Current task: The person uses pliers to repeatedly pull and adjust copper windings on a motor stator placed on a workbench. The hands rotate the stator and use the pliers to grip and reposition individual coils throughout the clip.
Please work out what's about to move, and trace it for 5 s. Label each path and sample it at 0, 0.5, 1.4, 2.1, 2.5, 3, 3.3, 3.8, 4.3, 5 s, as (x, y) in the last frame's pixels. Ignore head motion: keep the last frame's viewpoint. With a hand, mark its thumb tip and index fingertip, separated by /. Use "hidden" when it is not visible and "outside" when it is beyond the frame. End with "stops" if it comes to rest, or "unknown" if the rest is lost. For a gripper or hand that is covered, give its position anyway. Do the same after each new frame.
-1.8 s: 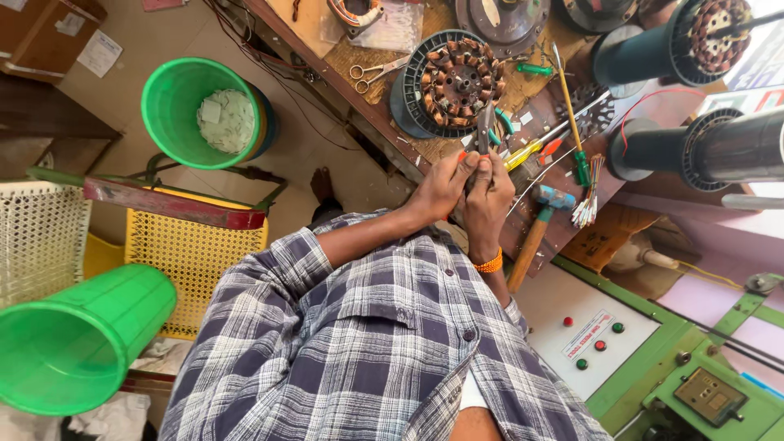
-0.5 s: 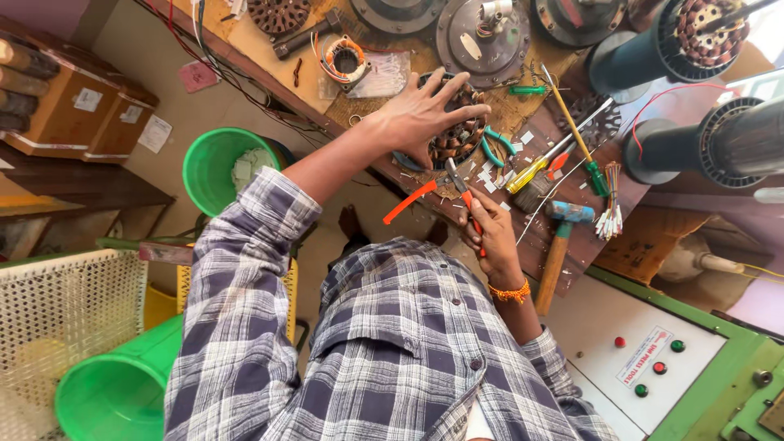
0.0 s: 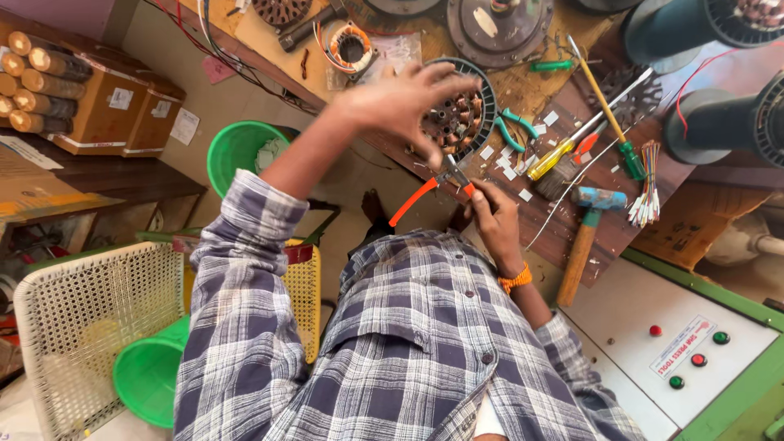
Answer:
orange-handled cutting pliers: (448, 181) (446, 183) (468, 164) (466, 158) (461, 160) (465, 157) (465, 154) (466, 159) (453, 170) (460, 171)
motor stator with copper coils: (451, 113) (442, 119) (451, 100) (450, 101) (451, 96) stops
left hand: (436, 155)/(472, 74) (475, 66)/(452, 60) (487, 45)/(460, 49) (494, 51)/(475, 51) unknown
right hand: (475, 193)/(468, 183) (468, 191)/(471, 183) (493, 170)/(492, 163) (493, 162)/(491, 151) (493, 169)/(478, 159) (490, 172)/(479, 156) (489, 168)/(477, 159) (473, 175)/(448, 186) (451, 195)/(436, 191) (456, 199)/(447, 199)

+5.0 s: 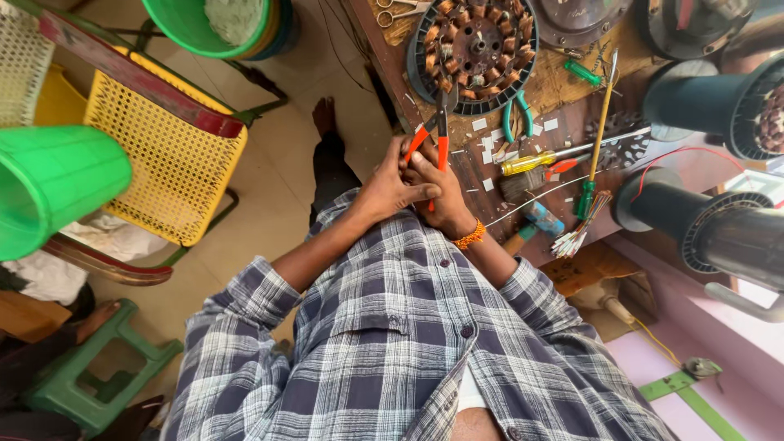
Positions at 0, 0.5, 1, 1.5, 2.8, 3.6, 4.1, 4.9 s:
orange-handled cutting pliers: (435, 129) (448, 121) (465, 136) (502, 174) (489, 157) (454, 177) (458, 189) (445, 161)
left hand: (432, 193)/(410, 144) (420, 177)/(410, 127) (433, 116)/(435, 87) (447, 79)/(453, 75) (460, 155)/(448, 160) outside (486, 19)/outside (487, 14)/outside
right hand: (417, 155)/(408, 149) (423, 148)/(424, 151) (457, 155)/(457, 149) (507, 188)/(503, 178) (499, 183)/(500, 165) (465, 207)/(462, 193) (458, 218)/(462, 206) (444, 194)/(448, 180)

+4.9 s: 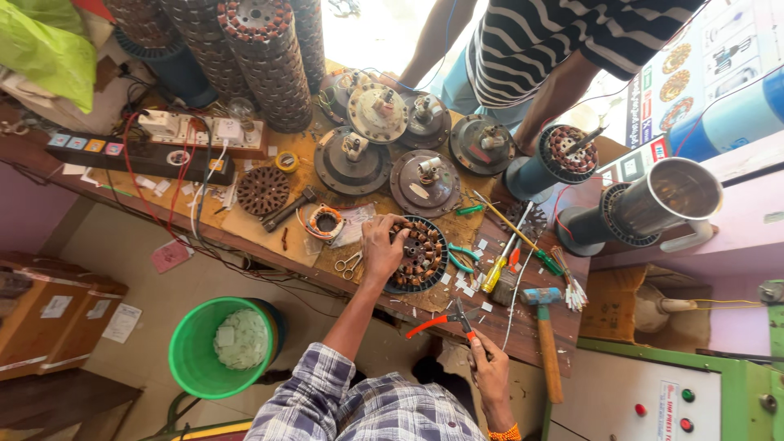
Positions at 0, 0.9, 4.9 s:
orange-handled cutting pliers: (454, 320) (476, 307) (433, 302)
right hand: (474, 341)/(468, 330) (490, 326)/(485, 318) (451, 304)/(450, 295)

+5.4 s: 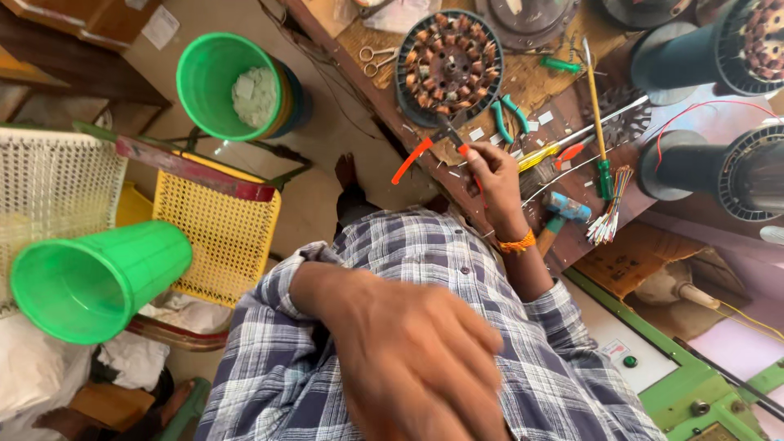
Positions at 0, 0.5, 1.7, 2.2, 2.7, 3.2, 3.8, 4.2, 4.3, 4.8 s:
orange-handled cutting pliers: (446, 137) (456, 142) (451, 138) (450, 139) (451, 136) (454, 132) (464, 129) (471, 130) (474, 128) (476, 121)
left hand: outside/(457, 414) outside/(440, 438) outside/(483, 410) outside/(497, 389) (411, 176)/(403, 164) (414, 177)/(410, 177) (450, 183)/(438, 195) (467, 186)/(457, 199) (473, 187)/(466, 196) (423, 83)/(424, 91)
right hand: (471, 154)/(462, 151) (494, 155)/(476, 148) (492, 160)/(476, 147) (482, 164)/(466, 155) (485, 162)/(467, 150) (488, 160)/(473, 144) (492, 154)/(484, 135) (496, 146)/(454, 155) (498, 137)/(455, 155) (497, 138)/(459, 148)

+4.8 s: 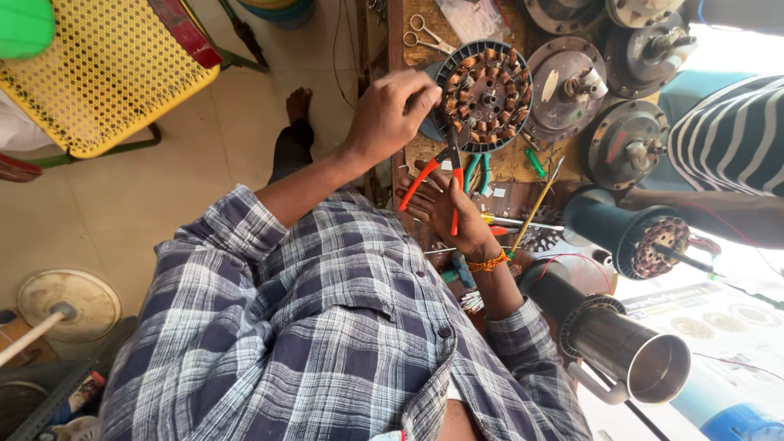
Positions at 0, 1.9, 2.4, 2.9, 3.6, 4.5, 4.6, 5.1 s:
orange-handled cutting pliers: (448, 157) (438, 161) (433, 165) (437, 163) (423, 162) (439, 222) (434, 225) (422, 225)
motor stator with copper coils: (486, 96) (491, 98) (486, 101) (482, 104) (482, 101) (475, 88) (473, 89) (466, 95)
left hand: (440, 93)/(434, 100) (494, 45)/(470, 51) unknown
right hand: (456, 184)/(418, 167) (426, 186)/(407, 176) (407, 193)/(403, 178) (435, 182)/(404, 165) (392, 174)/(387, 173) (426, 226)/(427, 222) (424, 230)/(426, 228) (418, 236)/(424, 232)

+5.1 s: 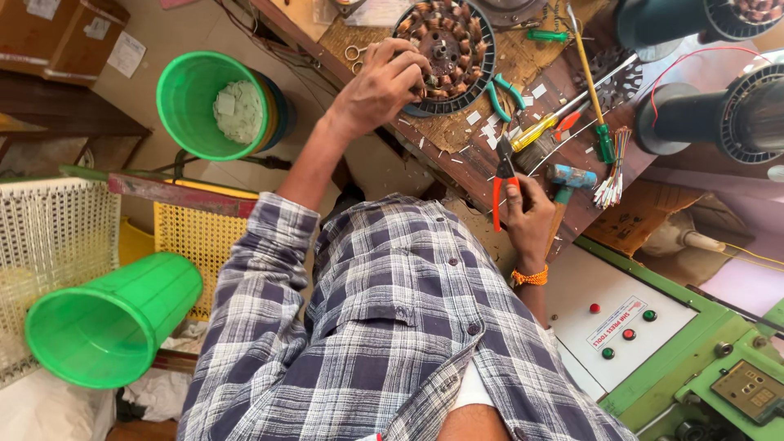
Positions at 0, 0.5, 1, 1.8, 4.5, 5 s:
orange-handled cutting pliers: (505, 172) (505, 132) (463, 142) (443, 132) (441, 128) (443, 118)
left hand: (418, 95)/(418, 83) (448, 140)/(473, 159) (428, 138)/(435, 174) (410, 9)/(408, 17) unknown
right hand: (510, 184)/(511, 175) (528, 148)/(512, 136) (482, 154)/(482, 137) (467, 149)/(461, 129) (477, 136)/(476, 123) (473, 131)/(473, 113)

